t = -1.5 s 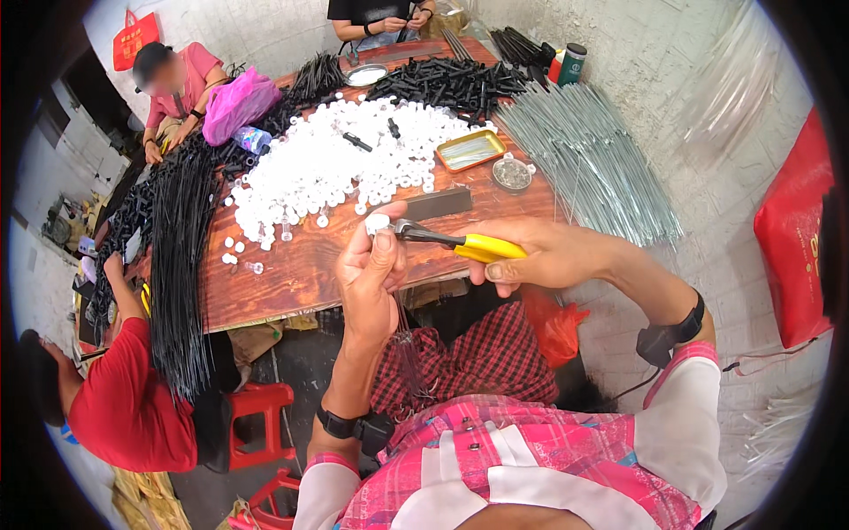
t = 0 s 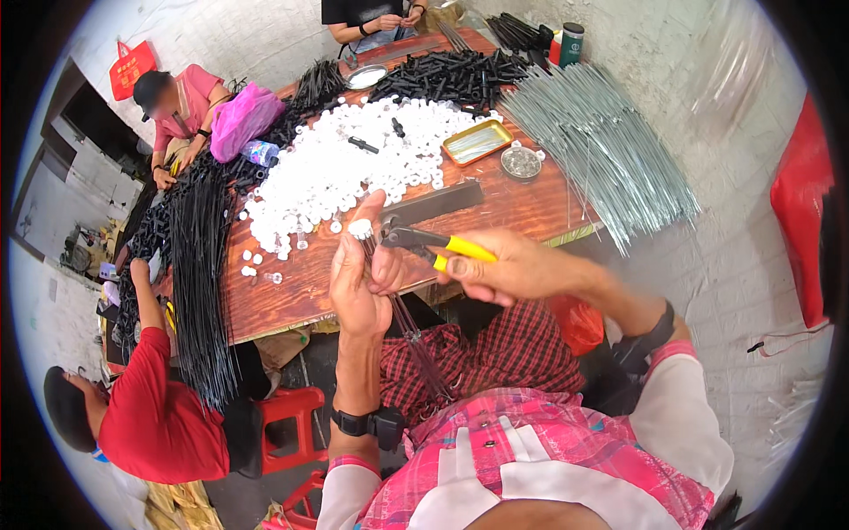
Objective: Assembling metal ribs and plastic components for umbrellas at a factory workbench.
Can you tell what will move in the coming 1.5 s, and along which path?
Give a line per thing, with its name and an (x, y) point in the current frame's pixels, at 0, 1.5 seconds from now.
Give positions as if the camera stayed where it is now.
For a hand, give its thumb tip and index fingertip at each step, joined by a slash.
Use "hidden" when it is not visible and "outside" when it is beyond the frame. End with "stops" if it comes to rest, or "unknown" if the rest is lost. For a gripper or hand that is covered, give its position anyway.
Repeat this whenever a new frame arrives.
yellow-handled cutting pliers: (448, 249) (447, 230)
left hand: (340, 229)/(383, 200) (353, 216)/(388, 190)
right hand: (448, 262)/(446, 281) (450, 250)/(462, 264)

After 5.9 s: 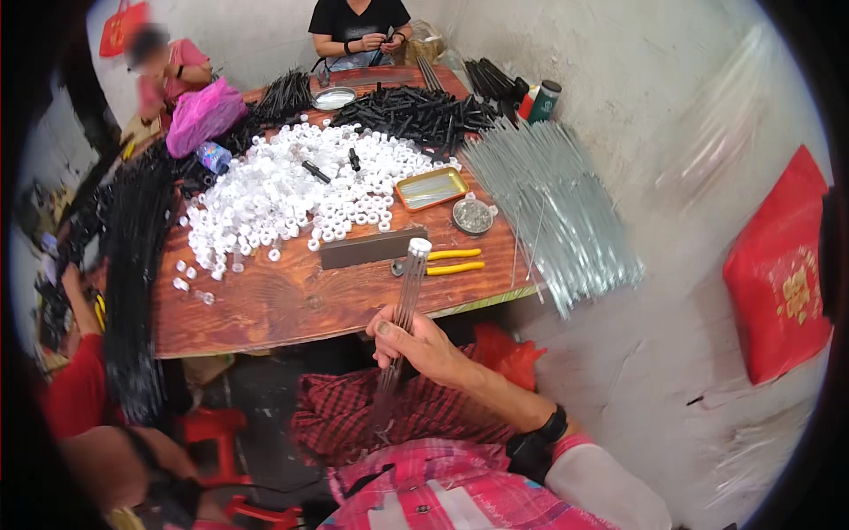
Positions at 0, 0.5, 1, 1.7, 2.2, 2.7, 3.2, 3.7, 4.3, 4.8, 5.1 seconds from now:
bundle of metal umbrella ribs with white cap: (401, 329) (356, 357) (325, 380) (409, 394) (406, 357) (391, 368) (405, 375) (405, 378) (407, 385) (406, 395) (403, 396)
right hand: (382, 324)/(374, 333) (331, 353)/(333, 348) (331, 423)/(325, 404) (404, 454)/(407, 395) (390, 391)/(412, 369) (366, 374)/(395, 353) (403, 394)/(413, 348) (419, 372)/(425, 356) (412, 388)/(410, 376) (417, 394)/(406, 381) (412, 398)/(401, 384)

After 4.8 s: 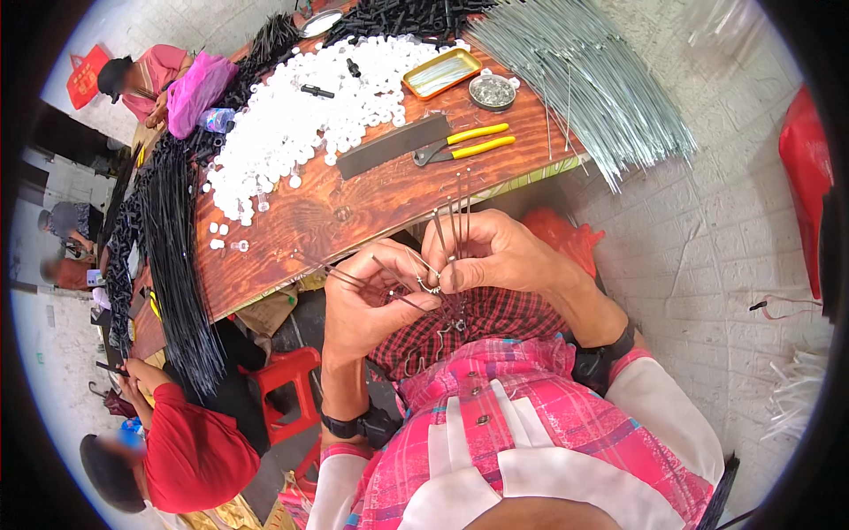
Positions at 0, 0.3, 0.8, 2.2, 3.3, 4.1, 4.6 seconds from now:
bundle of metal umbrella ribs with white cap: (435, 288) (433, 289) (416, 291) (425, 287) (429, 288) (420, 278) (422, 281)
left hand: (432, 301)/(417, 274) (424, 298)/(414, 280) (409, 298)/(397, 289) (390, 291)/(409, 284) (397, 283)/(412, 280) (382, 273)/(387, 270) (400, 285)/(407, 274)
right hand: (445, 284)/(434, 270) (441, 289)/(430, 275) (419, 278)/(423, 273) (465, 256)/(418, 260) (436, 274)/(428, 268) (416, 265)/(413, 253) (423, 264)/(416, 269)

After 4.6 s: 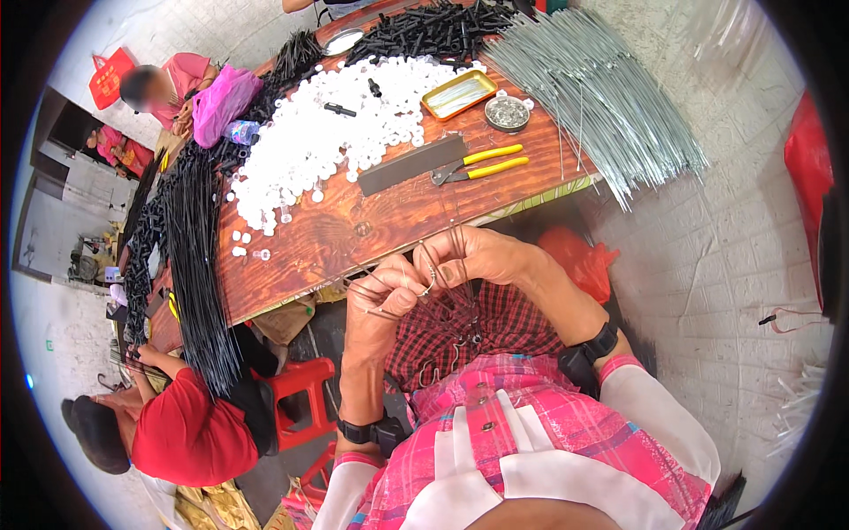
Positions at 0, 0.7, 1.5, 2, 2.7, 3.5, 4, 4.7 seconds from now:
bundle of metal umbrella ribs with white cap: (435, 294) (440, 290) (448, 291) (451, 301) (453, 283) (437, 287) (444, 293) (474, 282)
left hand: (414, 297)/(421, 287) (423, 304)/(425, 291) (439, 292)/(429, 279) (447, 319)/(445, 299) (443, 289)/(443, 272) (421, 278)/(411, 277) (431, 288)/(422, 287) (358, 157)/(353, 150)
right hand: (436, 278)/(430, 283) (475, 294)/(430, 273) (445, 304)/(442, 283) (458, 319)/(455, 304) (459, 292)/(458, 283) (433, 300)/(432, 284) (442, 297)/(441, 284) (464, 299)/(467, 285)

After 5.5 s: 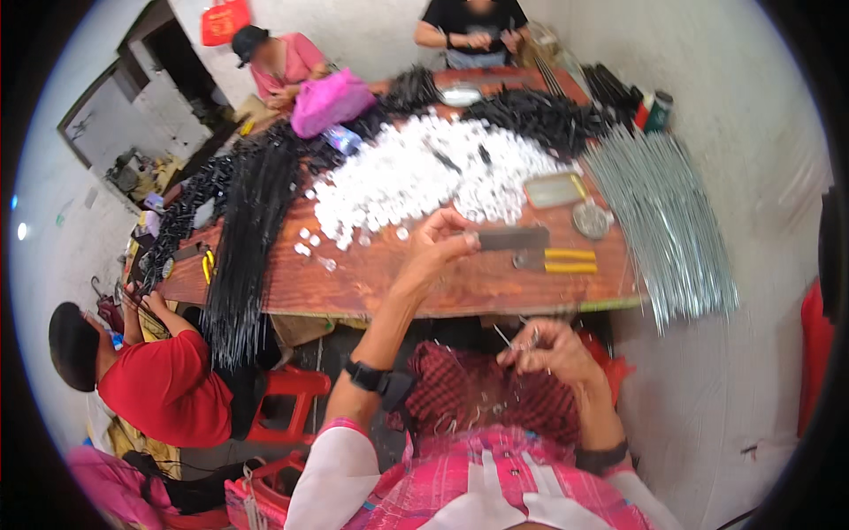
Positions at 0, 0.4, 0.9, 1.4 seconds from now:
bundle of metal umbrella ribs with white cap: (528, 355) (506, 361) stops
clear plastic umbrella runner: (467, 237) (480, 327) (482, 331) (470, 315)
left hand: (467, 238)/(464, 223) (473, 325)/(490, 303) (466, 330)/(485, 310) (468, 320)/(483, 300)
right hand: (520, 364)/(520, 353) (500, 360)/(498, 347) (491, 369)/(491, 355) (489, 360)/(487, 348)

